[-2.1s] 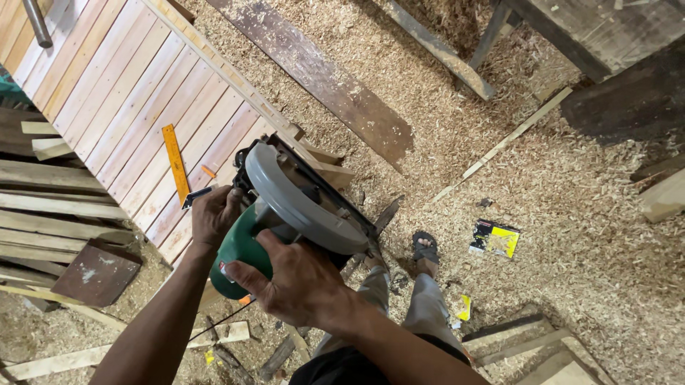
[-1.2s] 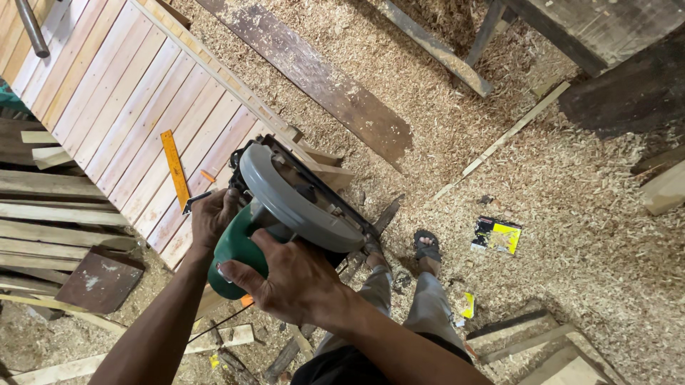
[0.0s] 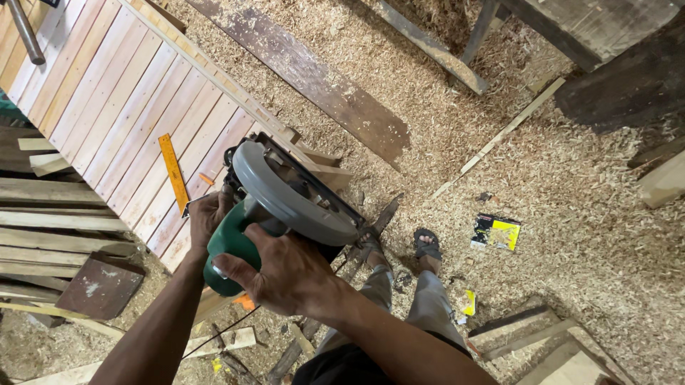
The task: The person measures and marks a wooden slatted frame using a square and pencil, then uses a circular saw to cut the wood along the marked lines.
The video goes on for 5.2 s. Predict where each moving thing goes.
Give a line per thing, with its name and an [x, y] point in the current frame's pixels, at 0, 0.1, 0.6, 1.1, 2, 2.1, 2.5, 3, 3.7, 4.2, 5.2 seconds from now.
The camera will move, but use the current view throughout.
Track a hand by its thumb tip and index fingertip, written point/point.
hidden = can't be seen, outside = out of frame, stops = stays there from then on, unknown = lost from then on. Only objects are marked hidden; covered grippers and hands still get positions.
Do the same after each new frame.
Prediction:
green and grey circular saw: [276, 212] [276, 210] [275, 208] [274, 205] [271, 203] [271, 202] [269, 198] [269, 194] [272, 184] [293, 278] [242, 336]
left hand: [229, 184]/[236, 208] [230, 182]/[237, 208] [228, 178]/[240, 206] [226, 175]/[240, 201] [220, 172]/[239, 200] [222, 172]/[239, 203] [220, 169]/[238, 202] [219, 166]/[238, 203] [225, 162]/[234, 196] [207, 186]/[211, 195] [170, 230]/[178, 222]
right hand: [217, 258]/[241, 253] [216, 256]/[241, 251] [220, 252]/[237, 250] [215, 248]/[241, 241] [212, 246]/[233, 235] [211, 247]/[229, 238] [210, 240]/[230, 238] [211, 233]/[232, 231] [221, 240]/[241, 217] [250, 296]/[282, 270] [204, 352]/[241, 329]

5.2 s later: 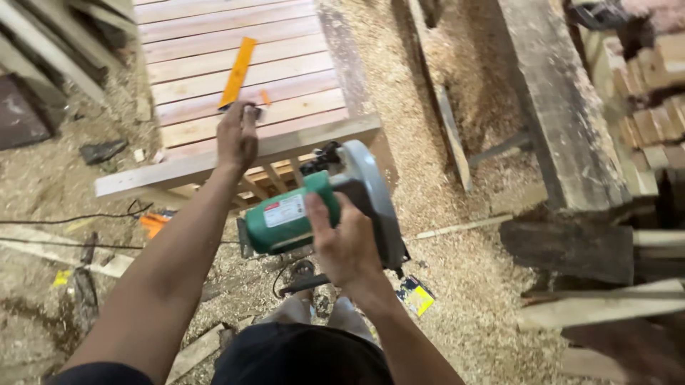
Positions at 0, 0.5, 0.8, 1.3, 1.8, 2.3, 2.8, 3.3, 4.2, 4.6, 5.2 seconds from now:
green and grey circular saw: [326, 209] [303, 225] [278, 241] [246, 302] [225, 315] [135, 308] [132, 331] [203, 320] [210, 117] [237, 50] [310, 44]
left hand: [250, 105]/[254, 105] [221, 104]/[228, 101] [201, 135]/[202, 127] [197, 148]/[199, 143] [209, 146]/[212, 143] [203, 168]/[216, 137] [191, 163]/[196, 128] [157, 137]/[169, 125] [175, 118]/[206, 122] [220, 199]/[239, 180] [33, 144]/[9, 161]
right hand: [311, 195]/[307, 209] [286, 228]/[297, 227] [263, 250]/[274, 243] [230, 315]/[242, 295] [213, 330]/[227, 317] [121, 326]/[137, 307] [103, 351]/[128, 321] [183, 336]/[194, 324] [206, 135]/[213, 119] [238, 58]/[241, 44] [315, 59]/[319, 54]

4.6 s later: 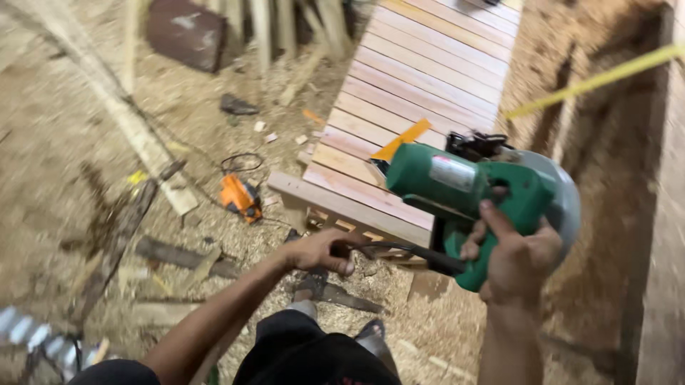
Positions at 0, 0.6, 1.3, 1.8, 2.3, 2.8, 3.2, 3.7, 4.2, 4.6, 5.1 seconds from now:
green and grey circular saw: [487, 198] [533, 219] [594, 199] [621, 179] [663, 92] [651, 33] outside outside outside outside outside
left hand: [351, 257]/[367, 244] [263, 129]/[238, 128] [570, 74]/[550, 66] [636, 56]/[606, 38] [594, 12]/[587, 22] outside outside outside outside outside outside
right hand: [485, 205]/[493, 195] [531, 234]/[532, 227] [596, 213]/[593, 199] [627, 185]/[623, 181] [673, 101]/[663, 99] [664, 42]/[649, 38] outside outside outside outside outside

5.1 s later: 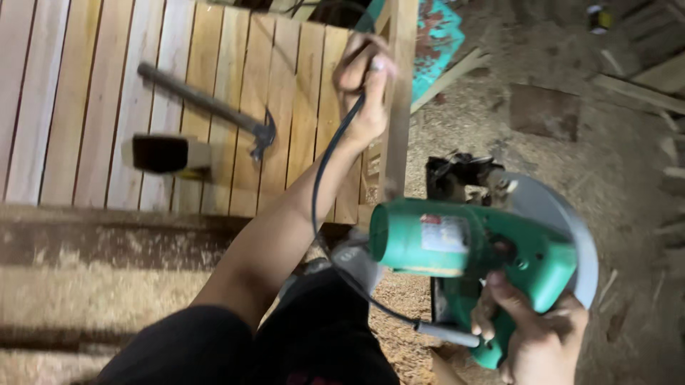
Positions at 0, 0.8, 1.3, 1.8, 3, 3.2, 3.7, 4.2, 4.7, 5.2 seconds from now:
green and grey circular saw: [484, 248] [520, 96] [538, 11] outside [393, 30] [392, 31] [466, 8] outside outside outside
left hand: [379, 60]/[388, 76] [359, 37]/[370, 44] outside/[382, 3] [350, 5]/[351, 18] [313, 51]/[310, 62] [310, 51]/[309, 63] [322, 46]/[316, 60] [352, 54]/[333, 72] [339, 71]/[320, 83] unknown
right hand: [493, 278]/[498, 257] [541, 107]/[536, 98] [553, 22]/[535, 12] outside [399, 17]/[373, 30] [397, 13]/[373, 28] outside/[461, 27] outside/[460, 26] outside/[448, 6] unknown

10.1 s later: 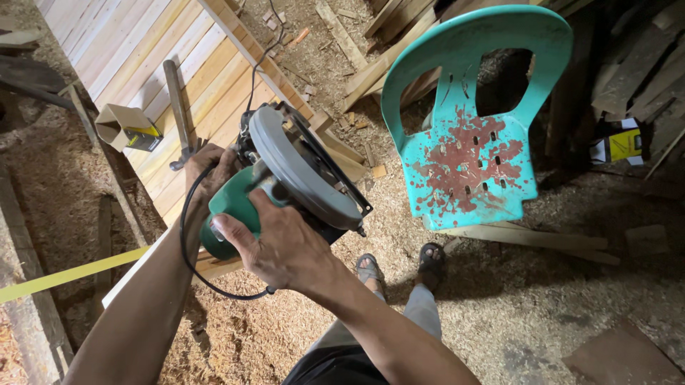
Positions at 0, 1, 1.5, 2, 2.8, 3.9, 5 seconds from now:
green and grey circular saw: [283, 184] [282, 182] [281, 182] [282, 181] [281, 179] [280, 175] [279, 170]
right hand: [218, 216]/[238, 212] [217, 213]/[242, 213] [219, 211]/[240, 211] [218, 211]/[241, 210] [212, 206]/[234, 203] [213, 199]/[235, 201] [216, 186]/[234, 192]

